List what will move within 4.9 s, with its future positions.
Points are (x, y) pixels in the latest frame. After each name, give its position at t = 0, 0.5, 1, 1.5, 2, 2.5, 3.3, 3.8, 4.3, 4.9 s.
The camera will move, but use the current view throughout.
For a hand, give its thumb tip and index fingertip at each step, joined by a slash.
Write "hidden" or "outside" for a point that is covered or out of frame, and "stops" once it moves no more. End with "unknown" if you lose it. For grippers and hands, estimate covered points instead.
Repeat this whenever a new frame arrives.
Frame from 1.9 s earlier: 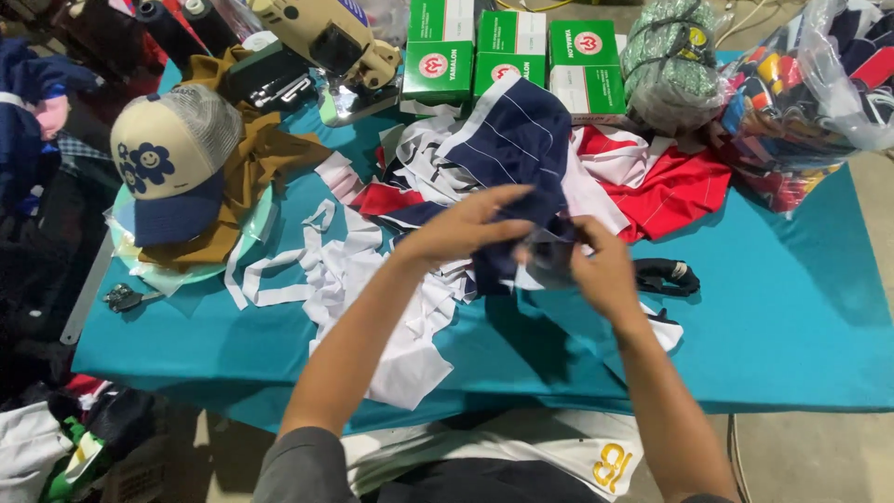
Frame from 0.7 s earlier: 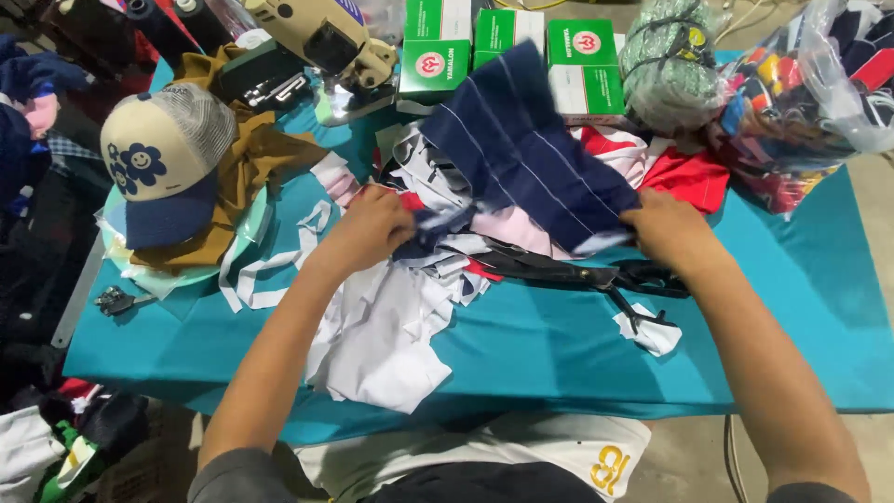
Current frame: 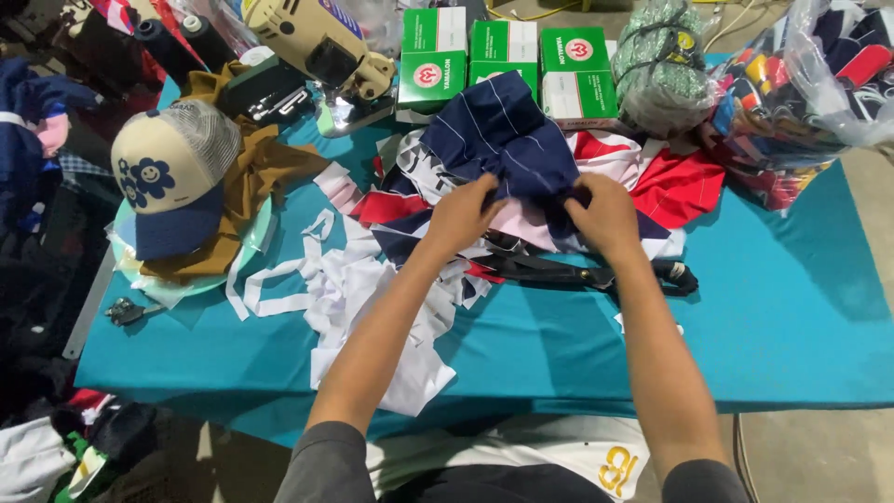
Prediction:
navy pinstriped fabric: (510, 151) (509, 155) (506, 153) (507, 153) (507, 154) (506, 154) (506, 150) (512, 169) (523, 177) (520, 176)
left hand: (504, 205)/(498, 188) (490, 191)/(490, 181) (496, 203)/(477, 168) (488, 196)/(480, 173) (487, 196)/(481, 178) (486, 192)/(483, 183) (480, 194)/(470, 171) (480, 173)/(490, 162) (494, 160)/(510, 144) (495, 198)/(482, 150)
right hand: (566, 203)/(572, 187) (538, 204)/(551, 202) (533, 210)/(545, 207) (530, 211)/(543, 207) (533, 215)/(546, 202) (525, 213)/(543, 200) (553, 193)/(556, 195) (564, 197)/(575, 193) (641, 313)/(645, 272) (645, 322)/(639, 265)

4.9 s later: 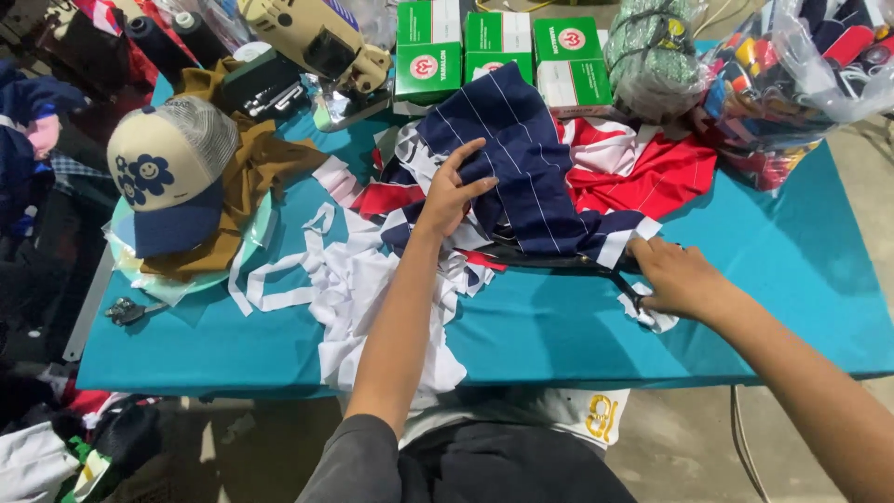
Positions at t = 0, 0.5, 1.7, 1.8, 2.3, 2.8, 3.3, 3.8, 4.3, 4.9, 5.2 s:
large black tailor's scissors: (587, 264) (597, 289) (551, 298) (548, 294) (531, 263) (529, 193) (524, 199) (524, 195) (522, 196) stops
left hand: (496, 183)/(481, 136) (469, 165)/(468, 143) (494, 196)/(475, 120) (497, 201)/(478, 122) (495, 218)/(466, 114) (505, 149)/(465, 92) (470, 100)/(478, 133) (453, 108)/(479, 123) (445, 110)/(466, 122) (445, 104)/(461, 105) (442, 106)/(435, 95)
right hand: (644, 302)/(637, 246) (633, 338)/(616, 306) (597, 368)/(550, 344) (587, 361)/(544, 339) (547, 322)/(529, 329) (531, 265)/(521, 252) (533, 278)/(521, 266) (540, 273)/(518, 270) (531, 275)/(519, 266) (526, 276)/(514, 239) (520, 275)/(514, 238)

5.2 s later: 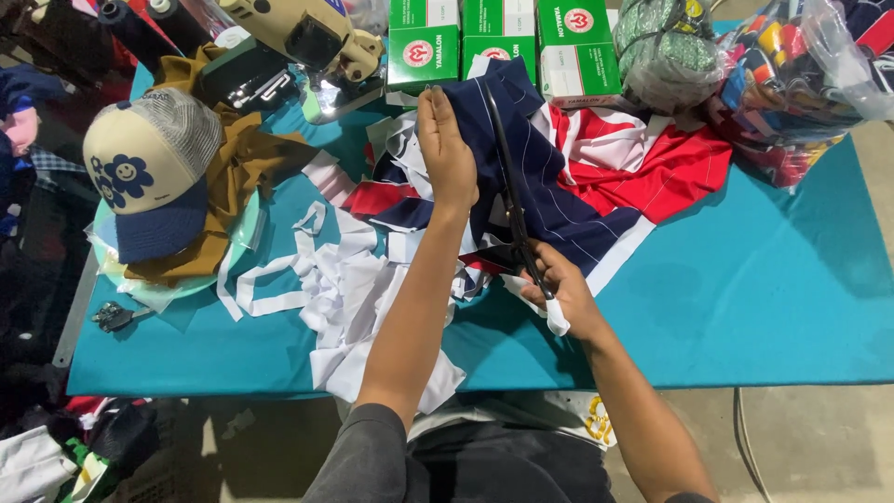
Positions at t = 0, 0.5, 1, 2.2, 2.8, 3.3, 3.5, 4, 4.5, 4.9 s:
navy pinstriped fabric: (517, 161) (517, 160) (519, 159) (533, 159) (533, 161) (528, 163) (529, 162) (530, 161) (526, 182) (534, 173)
large black tailor's scissors: (515, 214) (516, 215) (518, 215) (534, 213) (532, 211) (534, 216) (535, 215) (533, 214) (544, 275) (586, 303)
left hand: (435, 100)/(429, 86) (428, 98)/(427, 82) (431, 97)/(424, 84) (478, 111)/(467, 92) (472, 109)/(469, 91) (476, 106)/(488, 122) (481, 108)/(497, 110) (479, 108)/(489, 129) (443, 114)/(441, 112) (513, 112)/(502, 114)
right hand: (520, 284)/(514, 242) (517, 288)/(518, 241) (514, 286)/(516, 240) (530, 288)/(531, 237) (522, 280)/(527, 233) (532, 289)/(529, 240) (529, 287)/(529, 241) (518, 282)/(528, 243) (577, 336)/(537, 312) (615, 393)/(571, 332)

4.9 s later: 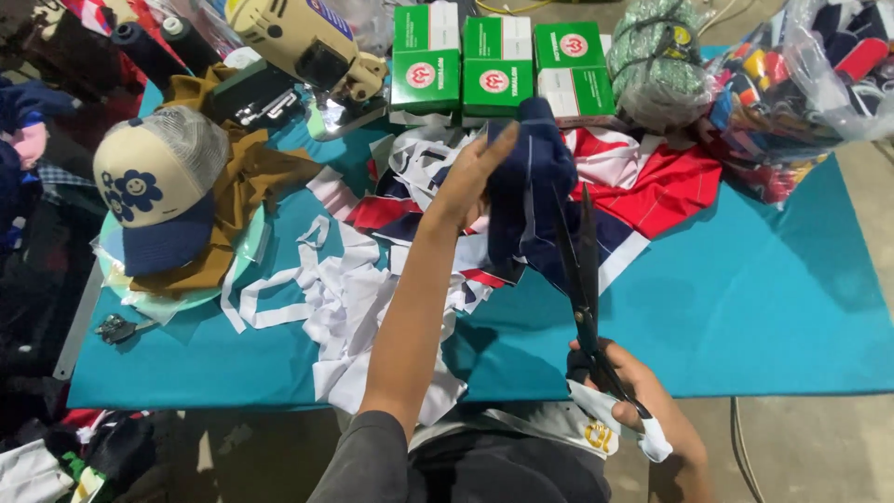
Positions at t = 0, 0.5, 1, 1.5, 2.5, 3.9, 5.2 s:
navy pinstriped fabric: (534, 189) (533, 201) (534, 201) (529, 193) (519, 183) (518, 184) (511, 196)
large black tailor's scissors: (585, 314) (566, 314) (546, 289) (539, 243) (523, 218) (522, 219) (563, 305)
left hand: (514, 131)/(503, 133) (502, 129)/(515, 128) (492, 135)/(500, 121) (487, 134)/(498, 138) (458, 116)/(473, 107) (460, 116)/(433, 103) (466, 124)/(480, 145)
right hand: (614, 401)/(571, 343) (588, 397)/(553, 348) (561, 375)/(532, 319) (538, 314)/(536, 290) (525, 288)/(517, 256) (514, 284)/(519, 247) (595, 390)/(555, 332)

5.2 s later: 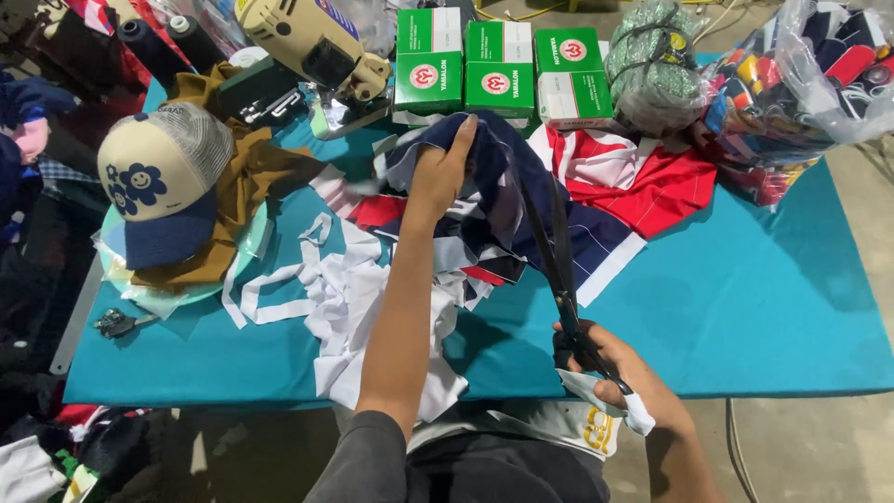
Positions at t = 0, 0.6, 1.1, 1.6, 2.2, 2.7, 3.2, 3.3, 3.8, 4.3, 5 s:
navy pinstriped fabric: (514, 193) (523, 198) (519, 171) (532, 170) (522, 179) stops
large black tailor's scissors: (564, 300) (551, 288) (520, 206) (534, 204) (522, 215) stops
left hand: (471, 121)/(484, 143) (499, 140)/(509, 149) (506, 142)/(511, 175) (503, 118)/(503, 145) (464, 130)/(493, 145) (457, 130)/(486, 123) (458, 140)/(472, 115) (457, 138)/(471, 114) (458, 135)/(472, 111) (453, 133)/(472, 112) (454, 137)/(465, 112)
right hand: (597, 382)/(556, 328) (572, 364)/(545, 331) (524, 279)/(516, 262) (537, 276)/(521, 262) (526, 292)/(516, 270) (521, 296)/(520, 283) (519, 290)/(517, 248) (518, 290)/(518, 248) (517, 291)/(515, 248) (511, 286)/(517, 249) (511, 283)/(518, 247)

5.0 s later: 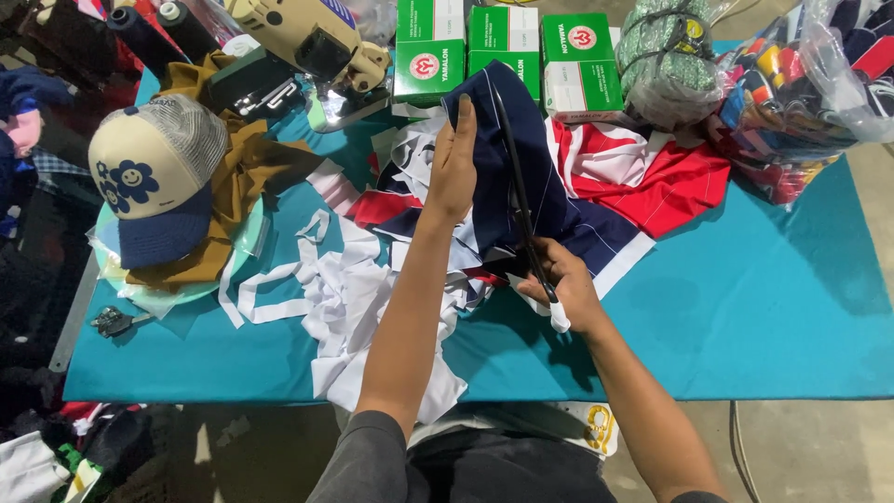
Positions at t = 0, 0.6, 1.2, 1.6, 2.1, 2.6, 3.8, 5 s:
navy pinstriped fabric: (522, 170) (521, 183) (529, 187) (527, 185) (536, 182) (515, 160) (506, 173) (502, 174)
large black tailor's scissors: (524, 217) (532, 268) (565, 293) (558, 291) (540, 247) (524, 194) (514, 210) (516, 209)
left hand: (455, 132)/(466, 105) (436, 106)/(465, 112) (478, 122)/(483, 112) (482, 144)/(483, 118) (478, 125)/(498, 119) (484, 131)/(495, 131) (446, 111)/(471, 104) (442, 107)/(467, 91)
right hand: (513, 284)/(521, 247) (564, 337)/(537, 322) (593, 393)/(559, 334) (582, 385)/(553, 328) (546, 331)/(529, 281) (523, 262)/(516, 236) (519, 284)/(509, 240) (511, 271)/(515, 235)

